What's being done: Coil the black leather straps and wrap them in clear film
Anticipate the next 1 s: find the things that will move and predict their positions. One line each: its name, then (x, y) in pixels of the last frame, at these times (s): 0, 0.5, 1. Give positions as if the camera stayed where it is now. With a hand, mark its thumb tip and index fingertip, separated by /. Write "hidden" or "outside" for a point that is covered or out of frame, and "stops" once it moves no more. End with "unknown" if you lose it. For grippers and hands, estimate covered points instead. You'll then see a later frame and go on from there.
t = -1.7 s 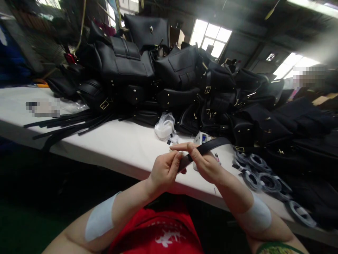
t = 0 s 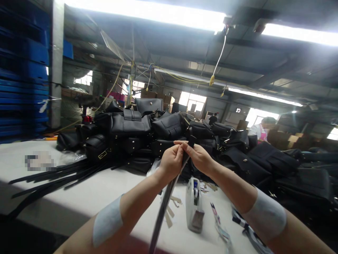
black leather strap in clear film sleeve: (169, 189) outside outside
left hand: (187, 145)/(190, 154) outside outside

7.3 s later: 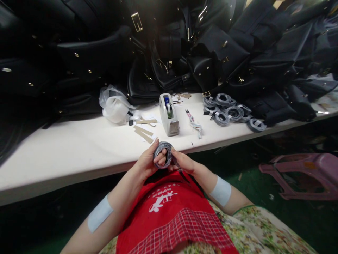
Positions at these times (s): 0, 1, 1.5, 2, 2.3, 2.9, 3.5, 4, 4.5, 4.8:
black leather strap in clear film sleeve: (163, 155) (161, 150) (170, 182) (157, 190) (152, 191) (147, 195) (152, 187) (155, 184) (153, 189) (155, 188)
brown and white paper strip: (144, 135) (144, 135) (144, 135) (144, 135) (144, 135) (144, 131) (158, 125) (155, 179) (153, 187) (153, 191)
left hand: (157, 138)/(164, 152) (149, 141)/(154, 142) (168, 171)/(169, 162) (158, 175)/(162, 178) (153, 176)/(157, 180) (146, 180)/(153, 180) (150, 173)/(157, 174) (152, 169)/(159, 172) (155, 172)/(160, 175) (154, 174)/(159, 173)
right hand: (171, 146)/(165, 164) (162, 154)/(162, 156) (169, 182)/(172, 178) (158, 190)/(160, 187) (156, 151)/(162, 160) (149, 130)/(151, 132) (170, 130)/(166, 127) (166, 169)/(158, 172) (153, 185)/(151, 185) (196, 131)/(192, 129)

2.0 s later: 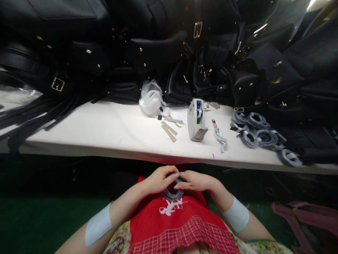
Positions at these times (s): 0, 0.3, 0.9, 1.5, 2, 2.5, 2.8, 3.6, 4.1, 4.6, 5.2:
black leather strap in clear film sleeve: (173, 189) (168, 188) (163, 190) (168, 184) (172, 182) (170, 187) (171, 186) (173, 186) (172, 187) (166, 187) (167, 188)
brown and white paper strip: (168, 133) (168, 133) (170, 128) (188, 127) (179, 177) (172, 185) (169, 189) (170, 190) (170, 178) (166, 178) (168, 175)
left hand: (178, 175)/(179, 179) (172, 174)/(174, 179) (166, 175)/(170, 177) (171, 170)/(174, 173) (172, 167)/(176, 172) (175, 171)/(178, 175) (173, 172)/(176, 173) (173, 172)/(180, 174) (171, 174)/(178, 174) (167, 172)/(173, 172) (168, 174)/(175, 175)
right hand: (175, 190)/(174, 187) (181, 151)/(183, 161) (175, 129)/(176, 131) (197, 135)/(193, 131) (191, 172)/(182, 172) (172, 183)/(169, 182) (223, 144)/(218, 140) (177, 167)/(175, 171) (173, 162)/(173, 166) (171, 193)/(166, 187) (172, 183)/(170, 184)

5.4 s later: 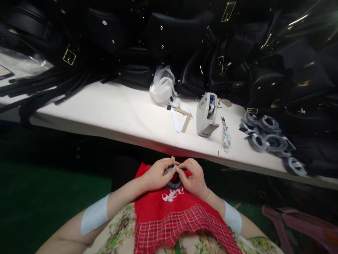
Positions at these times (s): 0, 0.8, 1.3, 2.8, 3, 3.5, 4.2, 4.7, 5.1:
black leather strap in clear film sleeve: (173, 178) (179, 179) (179, 176) (178, 164) (181, 157) (183, 159) (180, 161) (181, 160) (178, 158)
brown and white paper strip: (174, 165) (178, 165) (180, 164) (176, 161) (177, 158) (180, 162) (181, 165) (181, 162) (178, 160)
piece of clear tape: hidden hidden hidden hidden hidden (216, 122) (212, 131) (185, 161) (181, 165)
left hand: (176, 169)/(181, 167) (178, 171)/(185, 171) (179, 168)/(183, 168) (179, 159)/(179, 158) (182, 155)/(180, 154) (184, 158)/(182, 157) (182, 162)/(182, 159) (181, 161)/(181, 157) (179, 159)/(179, 155)
right hand: (179, 169)/(178, 172) (177, 159)/(178, 167) (183, 158)/(180, 161) (198, 159)/(195, 151) (227, 122)/(222, 123) (218, 123)/(217, 127) (212, 131)/(212, 134) (188, 162)/(187, 164) (182, 167)/(183, 171)

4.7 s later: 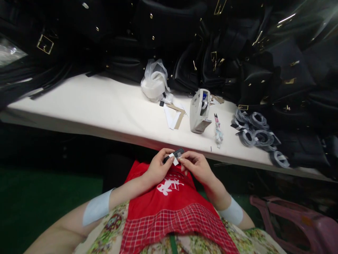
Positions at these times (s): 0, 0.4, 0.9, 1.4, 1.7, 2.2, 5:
left hand: (174, 157)/(175, 154) (172, 156)/(172, 152) (171, 157)/(172, 152) (171, 156)/(173, 153) (179, 166)/(181, 158) (173, 161)/(177, 154) (54, 90)/(39, 91)
right hand: (181, 158)/(180, 161) (175, 164)/(176, 168) (173, 161)/(176, 169) (173, 160)/(173, 164) (173, 160)/(173, 161) (181, 165)/(177, 160) (199, 149)/(196, 148)

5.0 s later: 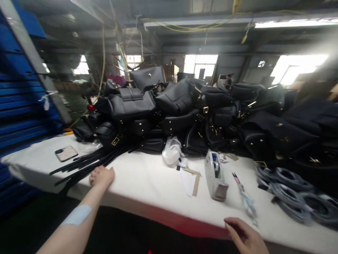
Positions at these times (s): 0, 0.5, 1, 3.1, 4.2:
black leather strap: (108, 159) (133, 162) (162, 178) (165, 193) (163, 190)
clear film sleeve: hidden hidden hidden (199, 210) (188, 233)
left hand: (111, 167)/(103, 169) (131, 174)/(128, 179) (174, 208)/(168, 218) (188, 238)/(185, 248) (187, 222)/(188, 230)
right hand: (227, 226)/(224, 223) (218, 222)/(214, 225) (213, 226)/(211, 230) (200, 217)/(193, 226) (189, 249)/outside

